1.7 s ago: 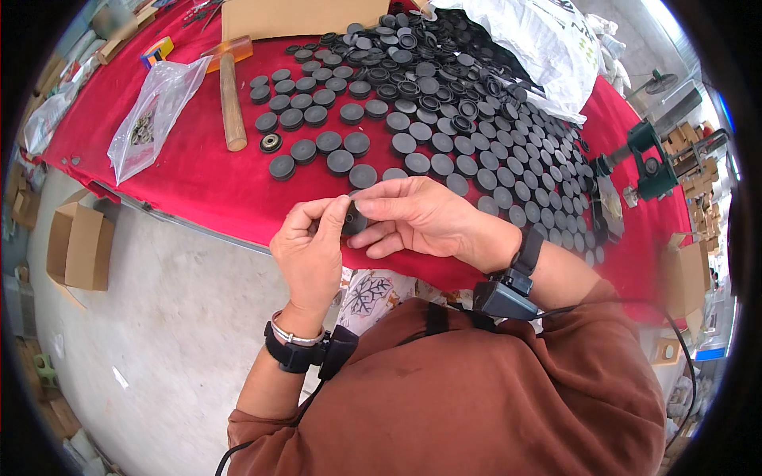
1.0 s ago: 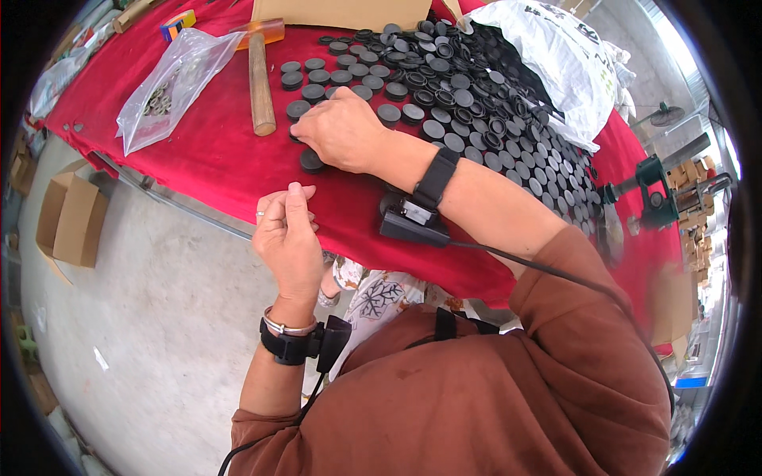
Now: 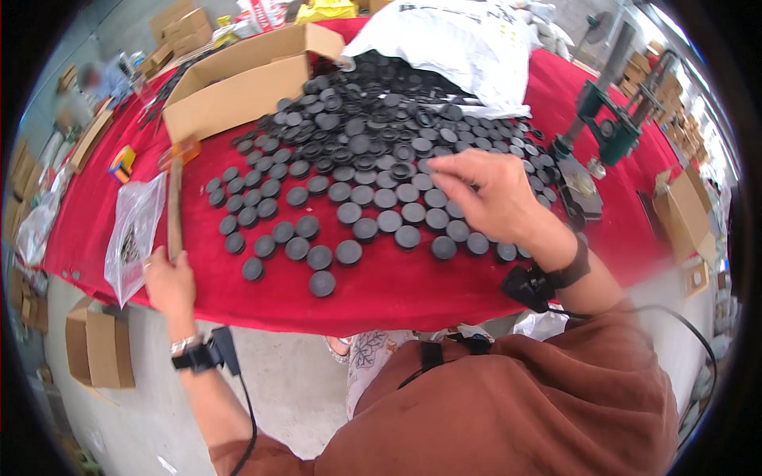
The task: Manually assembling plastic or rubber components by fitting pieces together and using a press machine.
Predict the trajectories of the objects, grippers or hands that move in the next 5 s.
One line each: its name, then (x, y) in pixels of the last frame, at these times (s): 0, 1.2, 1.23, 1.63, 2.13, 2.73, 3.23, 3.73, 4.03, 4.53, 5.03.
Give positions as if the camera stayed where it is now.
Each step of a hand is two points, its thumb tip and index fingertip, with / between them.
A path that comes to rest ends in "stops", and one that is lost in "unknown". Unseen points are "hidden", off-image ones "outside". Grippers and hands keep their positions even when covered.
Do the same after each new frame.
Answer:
orange mallet with wooden handle: (175, 200) (195, 167) stops
left hand: (179, 250)/(162, 242) (305, 129)/(297, 109) (311, 144)/(304, 123) (302, 167)/(301, 150) (292, 112)/(283, 113) (318, 141)/(303, 131) (304, 119)/(300, 109) (306, 150)/(303, 147) (322, 169)/(311, 160) (339, 165)/(334, 149) (311, 103)/(299, 92)
right hand: (438, 183)/(432, 168) (366, 113)/(351, 94) (362, 130)/(343, 109) (381, 92)/(374, 84) (356, 140)/(345, 137) (338, 112)/(336, 102) (351, 128)/(335, 128) (359, 154)/(349, 145) (356, 142)/(357, 142) (385, 143)/(380, 135) (385, 153)/(383, 135)

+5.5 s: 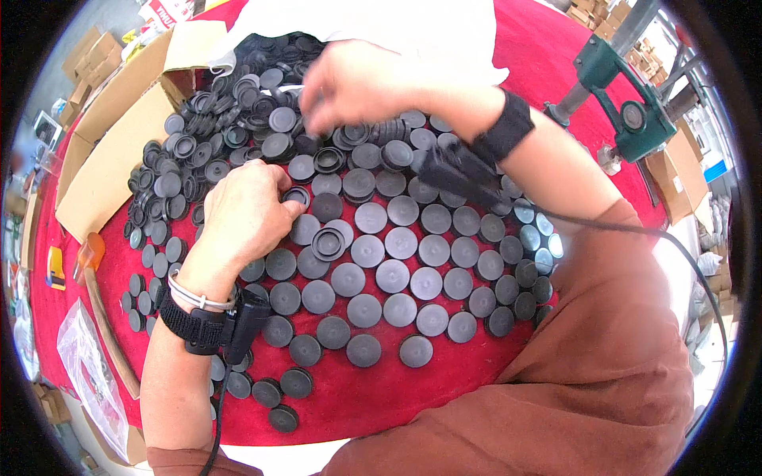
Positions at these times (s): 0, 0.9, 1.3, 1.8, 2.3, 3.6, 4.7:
handful of black plastic caps: hidden (340, 110) (288, 70) hidden hidden hidden hidden
left hand: (295, 207)/(278, 186) (335, 141)/(315, 106) (267, 83)/(258, 61) (160, 197)/(159, 192) (165, 246)/(161, 232) (170, 434)/(164, 422) (177, 409)/(174, 400)
right hand: (315, 133)/(304, 103) (365, 135)/(378, 98) (308, 87)/(329, 78) (334, 91)/(329, 84) (345, 91)/(324, 84) (322, 114)/(277, 110) (217, 205)/(210, 202)

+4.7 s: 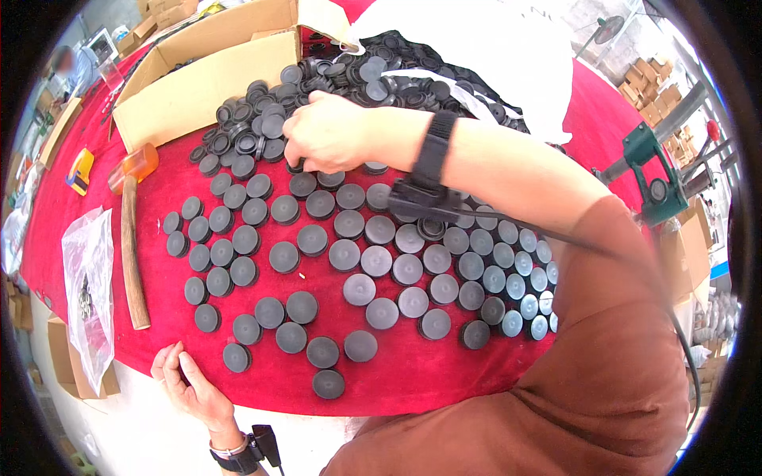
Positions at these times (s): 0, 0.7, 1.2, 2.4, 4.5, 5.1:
black round plastic cap: (432, 225) (432, 225) (432, 225) (432, 225) (432, 225) (434, 198)
left hand: (181, 359)/(179, 348) (183, 354)/(181, 344) (193, 236)/(174, 200) (210, 171)/(198, 161) unknown
right hand: (305, 166)/(297, 161) (355, 168)/(325, 152) (249, 204)/(236, 188) (319, 260)/(303, 236) unknown

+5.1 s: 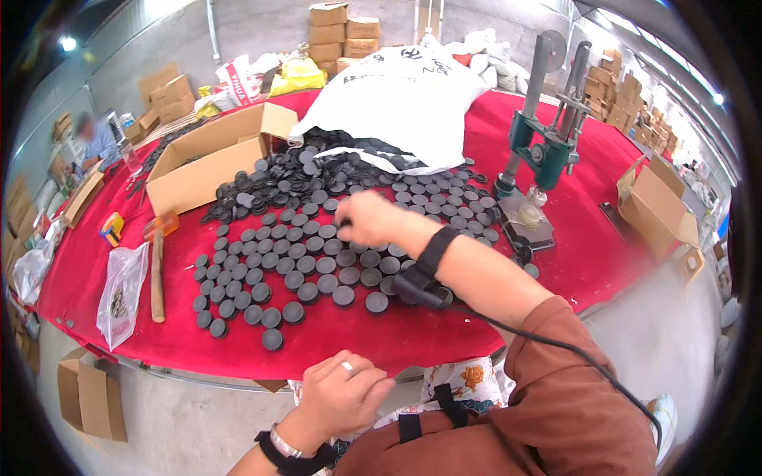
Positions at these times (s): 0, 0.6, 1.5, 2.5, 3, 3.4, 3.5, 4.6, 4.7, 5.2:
large white woven sack: (393, 105) (393, 105) (393, 105) (393, 105) (393, 105) (393, 105) (393, 105) (413, 110) (404, 107) (410, 115)
left hand: (382, 379)/(379, 378) (398, 361)/(374, 362) (398, 357)/(373, 357) (395, 355)/(371, 356) (397, 353)/(371, 356) (397, 356)/(375, 355) (395, 358)/(373, 357) (396, 168)/(386, 172) (385, 158)/(378, 163) (407, 179)/(403, 176)
right hand: (343, 230)/(345, 216) (361, 208)/(363, 203) (375, 200)/(372, 192) (361, 210)/(360, 199) (353, 197)/(365, 185) (379, 149)/(390, 145) (392, 143)/(400, 142) (573, 288)/(573, 284) stops

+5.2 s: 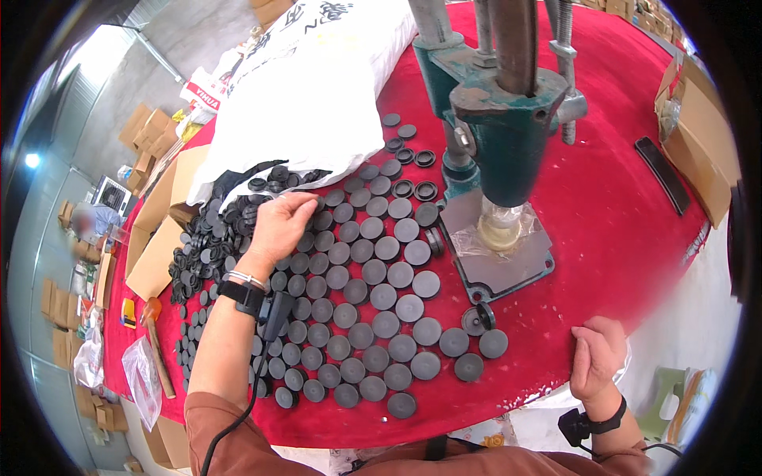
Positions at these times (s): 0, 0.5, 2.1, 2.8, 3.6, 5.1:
black round plastic cap: (404, 188) (404, 188) (402, 188) (412, 183) (399, 206) hidden
left hand: (312, 206)/(314, 197) (343, 234)/(347, 208) (396, 199)/(397, 182) (419, 173)/(414, 167) (363, 184)/(353, 158) (413, 399)/(424, 360)
right hand: (582, 341)/(580, 331) (577, 344)/(578, 333) (576, 349)/(576, 337) (576, 352)/(576, 339) (578, 351)/(577, 338) (438, 363)/(461, 328)

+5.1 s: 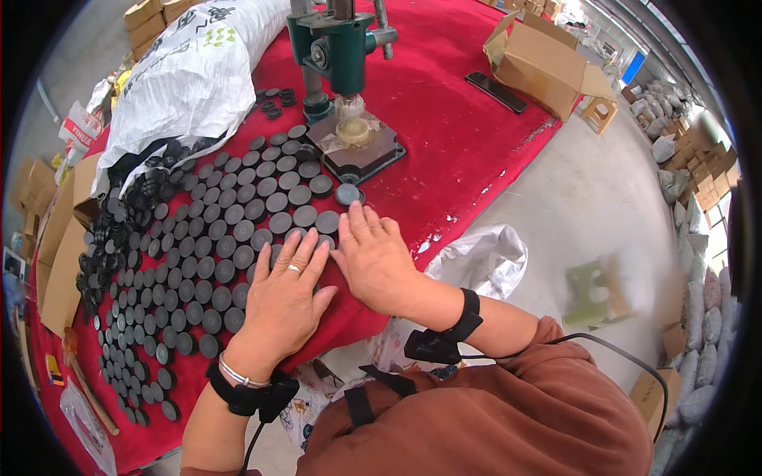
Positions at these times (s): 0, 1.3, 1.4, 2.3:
black round plastic cap: hidden hidden (255, 108) (302, 197)
left hand: (329, 292)/(323, 245) (339, 299)/(332, 255) stops
right hand: (337, 254)/(345, 215) (256, 116)/(270, 117) (250, 109)/(268, 108) (296, 202)/(304, 196)

